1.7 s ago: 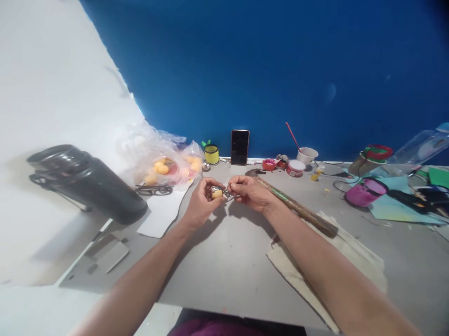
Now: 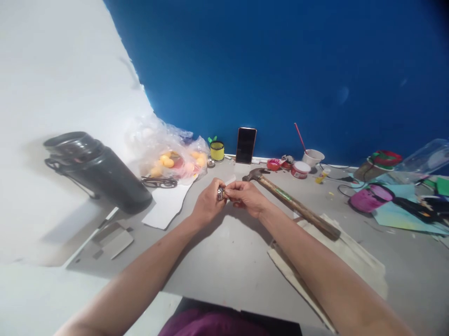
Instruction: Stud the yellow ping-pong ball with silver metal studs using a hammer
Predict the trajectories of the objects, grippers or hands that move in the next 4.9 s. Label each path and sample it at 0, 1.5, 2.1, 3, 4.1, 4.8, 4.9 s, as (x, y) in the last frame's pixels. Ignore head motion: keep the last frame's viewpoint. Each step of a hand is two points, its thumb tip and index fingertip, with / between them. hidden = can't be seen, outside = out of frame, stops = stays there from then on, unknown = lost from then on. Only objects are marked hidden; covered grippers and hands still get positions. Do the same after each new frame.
yellow ping-pong ball with silver studs: (220, 194) (219, 193) (220, 189) hidden (214, 187) stops
claw hammer with wooden handle: (289, 202) (289, 202) (292, 201) (274, 184) (290, 199) (289, 203) (289, 203)
right hand: (221, 193)/(227, 193) (220, 195)/(225, 193) (255, 182)/(261, 178) (240, 172)/(240, 165) (259, 180)/(262, 179) (233, 189)/(233, 192) (233, 189)/(233, 192)

